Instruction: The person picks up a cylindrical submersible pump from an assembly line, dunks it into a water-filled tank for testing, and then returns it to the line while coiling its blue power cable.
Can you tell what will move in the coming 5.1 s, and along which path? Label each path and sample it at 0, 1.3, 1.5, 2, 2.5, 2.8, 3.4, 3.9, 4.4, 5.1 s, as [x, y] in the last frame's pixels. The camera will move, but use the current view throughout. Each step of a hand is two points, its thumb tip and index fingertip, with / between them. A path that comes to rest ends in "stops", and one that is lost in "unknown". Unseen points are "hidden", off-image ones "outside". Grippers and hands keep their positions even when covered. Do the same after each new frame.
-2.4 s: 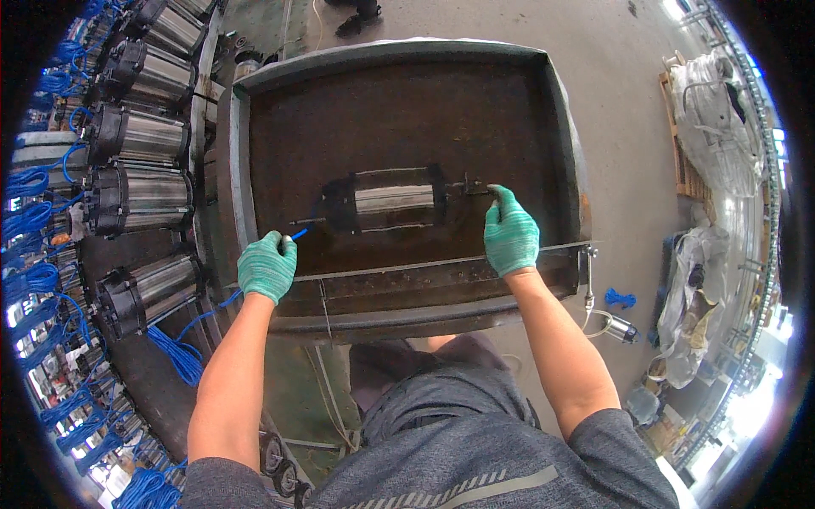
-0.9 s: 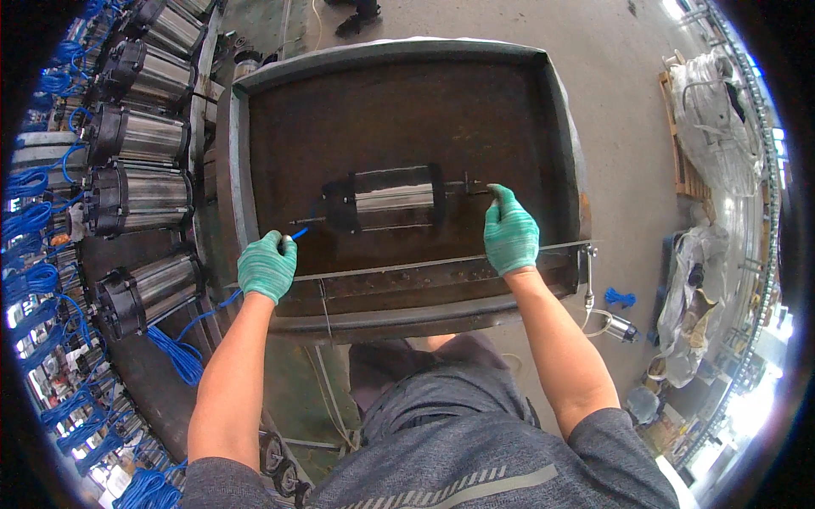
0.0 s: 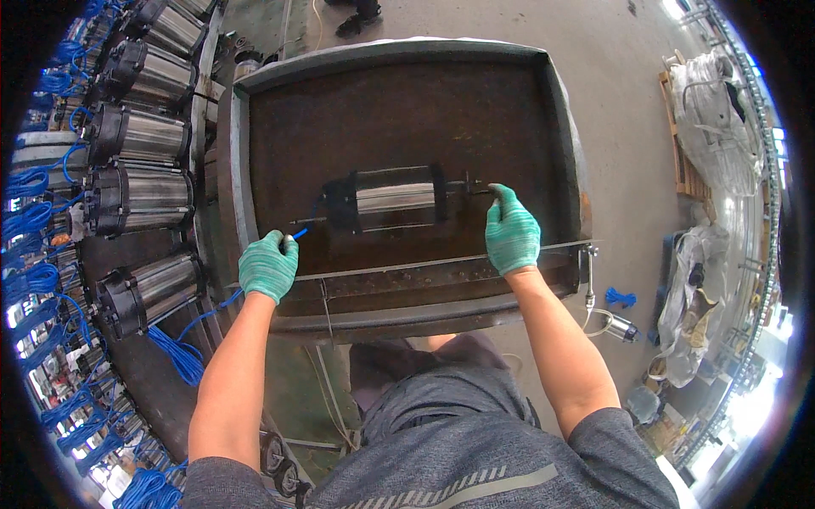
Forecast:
steel pump motor with black end caps: [386, 200] [385, 201] [386, 199] [387, 200] [368, 215] [327, 284] [360, 339] [374, 320] stops
thin metal hook: [486, 191] [491, 188] [486, 186] [477, 169] [519, 184] [558, 254] [510, 321] [512, 351] [522, 328] [494, 327]
metal tube fitting with T-handle: [463, 187] [465, 186] [464, 185] [462, 186] [474, 199] [475, 259] [467, 320] [479, 301] stops
short metal tube plug: [308, 221] [310, 222] [309, 222] [314, 220] [268, 231] [212, 308] [264, 355] [268, 344] [268, 344] [277, 341]
left hand: [288, 236]/[281, 246] [299, 233]/[288, 244] [299, 233]/[289, 242] [302, 227]/[295, 237] [238, 239]/[242, 257] [161, 326]/[175, 332] [223, 365]/[236, 371] [301, 376]/[295, 371] [270, 338]/[234, 309] [280, 345]/[270, 312]
right hand: [496, 202]/[495, 187] [503, 198]/[499, 187] [499, 192]/[491, 180] [486, 166]/[475, 159] [551, 174]/[529, 159] [617, 235]/[587, 215] [550, 307]/[527, 297] [531, 344]/[517, 338] [528, 332]/[534, 330] [539, 302]/[550, 290]

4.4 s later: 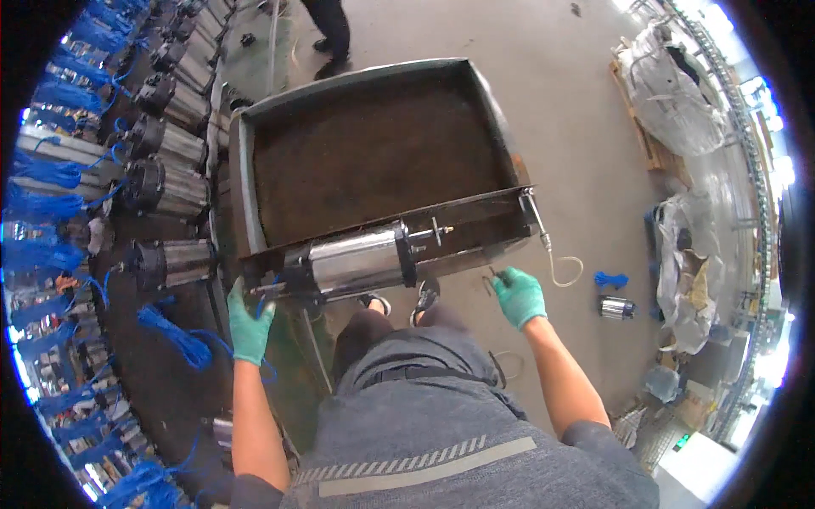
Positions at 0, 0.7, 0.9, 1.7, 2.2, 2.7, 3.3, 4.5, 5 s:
steel pump motor with black end caps: [353, 265] [353, 265] [353, 265] [359, 262] [359, 262] [362, 262] [366, 261] [356, 263] [370, 261]
thin metal hook: [490, 279] [472, 278] stops
short metal tube plug: [267, 289] [276, 287] [274, 288] [279, 283] [283, 283] [289, 283] [282, 284] [278, 283] [256, 270]
left hand: [271, 306]/[241, 279] [279, 305]/[272, 278] [278, 304]/[272, 278] [272, 266]/[282, 278] [280, 263]/[287, 281] [285, 260]/[295, 278] [283, 267]/[282, 264] [269, 277]/[280, 278] [249, 259]/[255, 279]
right hand: [496, 280]/[503, 280] [505, 260]/[514, 249] [463, 248]/[471, 222] [456, 237]/[460, 226] [444, 215]/[444, 234] [452, 225]/[445, 218] [457, 242]/[455, 233] [450, 219]/[444, 219] [461, 242]/[458, 232]

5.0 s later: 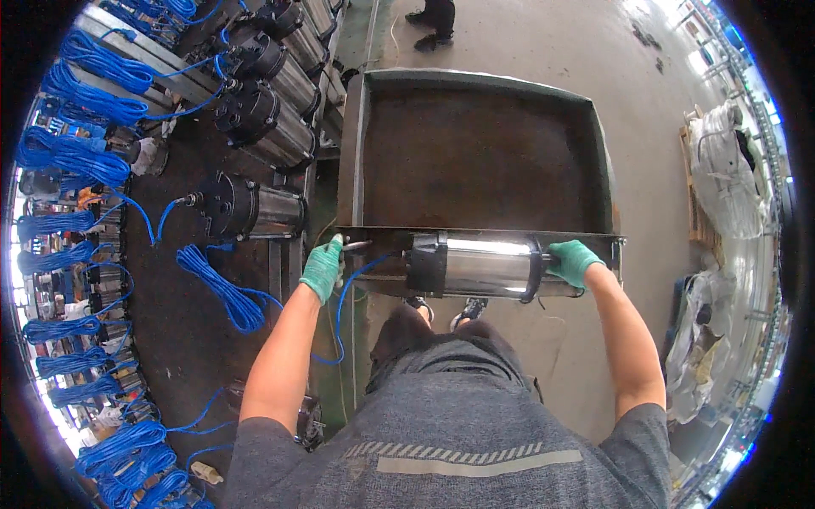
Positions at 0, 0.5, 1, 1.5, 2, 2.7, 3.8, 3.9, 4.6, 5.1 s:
steel pump motor with black end caps: [475, 266] [474, 264] [474, 264] [474, 264] [474, 264] [478, 265] [291, 463] [271, 453] [286, 342] [285, 327]
coiled blue power cable: [222, 288] [222, 288] [222, 288] [222, 288] [222, 288] [220, 289] hidden hidden [126, 477] [99, 463]
metal tube fitting with T-handle: [550, 257] [546, 257] [527, 252] [598, 253] [609, 271] hidden hidden hidden hidden hidden
left hand: [341, 231]/[342, 254] [323, 261]/[328, 269] [337, 281]/[341, 285] [327, 291]/[322, 285] [229, 310]/[221, 309] [243, 292]/[224, 307] unknown
right hand: [553, 268]/[552, 257] [556, 240]/[544, 242] [530, 265]/[526, 250] [603, 258]/[603, 252] [614, 264]/[615, 261] [540, 224]/[523, 246] [393, 307]/[396, 319] [344, 331]/[347, 341] [315, 344]/[330, 323] [320, 320]/[329, 315]

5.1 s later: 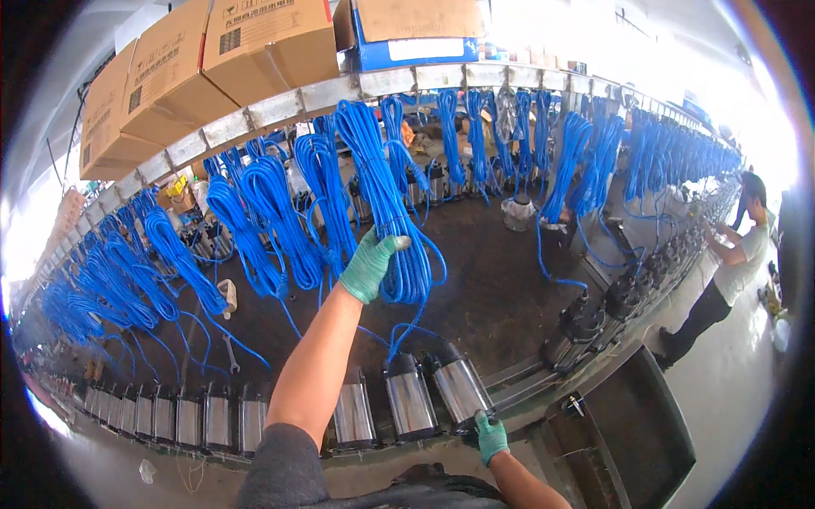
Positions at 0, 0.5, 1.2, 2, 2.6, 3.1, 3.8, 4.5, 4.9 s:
steel pump motor with black end caps: [461, 388] [457, 385] [445, 389] [470, 391] [489, 393] stops
steel pump motor with black end caps: [577, 333] [577, 333] [577, 333] [577, 333] [577, 333] [571, 348] [563, 460] [557, 473] [557, 478]
coiled blue power cable: [386, 204] [355, 210] [375, 213] stops
coiled blue power cable: [567, 165] [567, 165] [567, 165] [567, 165] [567, 165] [567, 165] [567, 165] [567, 165] [585, 181]
left hand: [406, 238]/[407, 229] [381, 250]/[359, 232] [424, 411]/[432, 371] [421, 400]/[429, 366] [553, 292]/[546, 290] [589, 298]/[575, 321] [606, 384]/[594, 407] [568, 267]/[555, 262] [583, 225]/[568, 199]
right hand: [480, 414]/[480, 418] [471, 417]/[477, 420] [491, 413]/[488, 421] [477, 430]/[497, 414] [565, 494]/[559, 491] outside/[560, 508] [602, 478]/[578, 481] [606, 488]/[582, 493] [601, 493]/[582, 493]

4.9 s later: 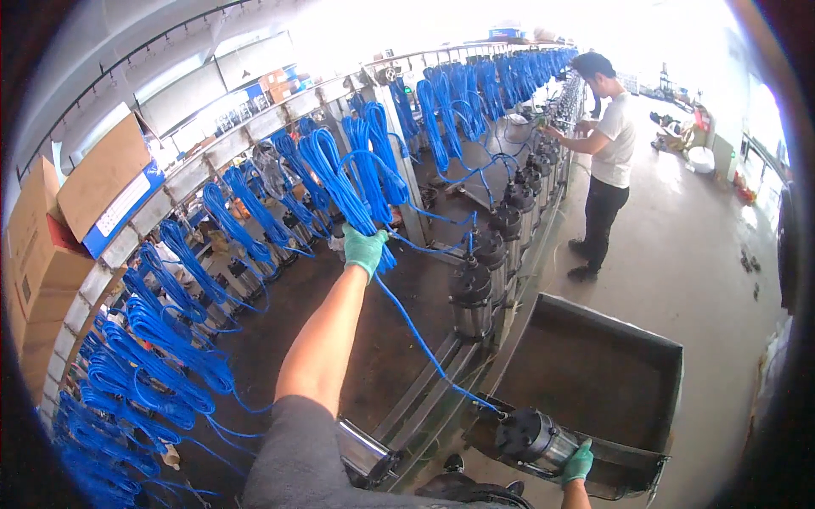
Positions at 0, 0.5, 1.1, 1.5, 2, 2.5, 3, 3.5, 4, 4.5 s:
steel pump motor with black end caps: [541, 444] [530, 449] [514, 446] [519, 447] [533, 455] [535, 456] [533, 453] [527, 445] [514, 438] [509, 433]
coiled blue power cable: [346, 197] [335, 253] [389, 348] stops
metal tube fitting with T-handle: hidden hidden hidden hidden hidden hidden hidden [638, 493] [639, 470] [591, 474]
left hand: [385, 232]/[357, 216] [366, 302]/[349, 275] [485, 411]/[476, 410] [486, 411]/[476, 412] [483, 427]/[479, 424] [491, 458]/[487, 449] [495, 459]/[487, 455] [512, 443]/[500, 418] [499, 439]/[488, 419] [496, 433]/[487, 414]
right hand: [591, 438]/[572, 448] [585, 439]/[566, 452] [577, 438]/[571, 439] [578, 435]/[579, 435] [591, 435]/[591, 440] [587, 449]/[604, 441] [592, 451]/[603, 442] [639, 492]/[644, 497] [639, 478]/[634, 479] [594, 480]/[599, 472]

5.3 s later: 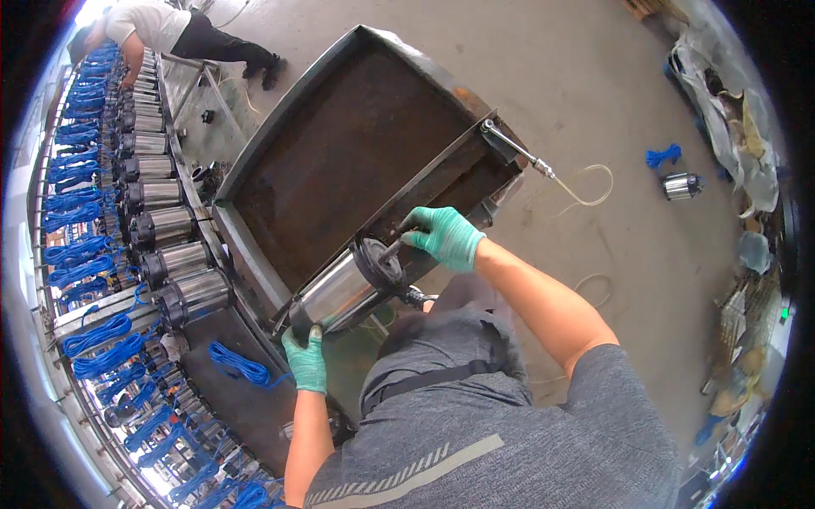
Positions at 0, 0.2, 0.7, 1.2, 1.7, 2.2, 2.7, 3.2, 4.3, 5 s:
metal tube fitting with T-handle: [396, 246] [397, 245] [405, 240] [415, 237] [417, 236] [414, 240] [415, 237] [418, 238] [418, 238] [428, 227]
left hand: [315, 327]/[296, 322] [317, 325]/[298, 321] [321, 323]/[299, 320] [325, 322]/[301, 318] [328, 322]/[303, 319] [328, 322]/[303, 318] [327, 322]/[302, 318] [330, 321]/[304, 318] stops
right hand: [405, 237]/[406, 229] [402, 229]/[415, 231] [405, 225]/[420, 245] [407, 221]/[406, 217] [412, 223]/[410, 217] [428, 246]/[403, 229] [402, 232]/[414, 219] [398, 224]/[411, 238] [399, 230]/[413, 237] [486, 121]/[506, 117]

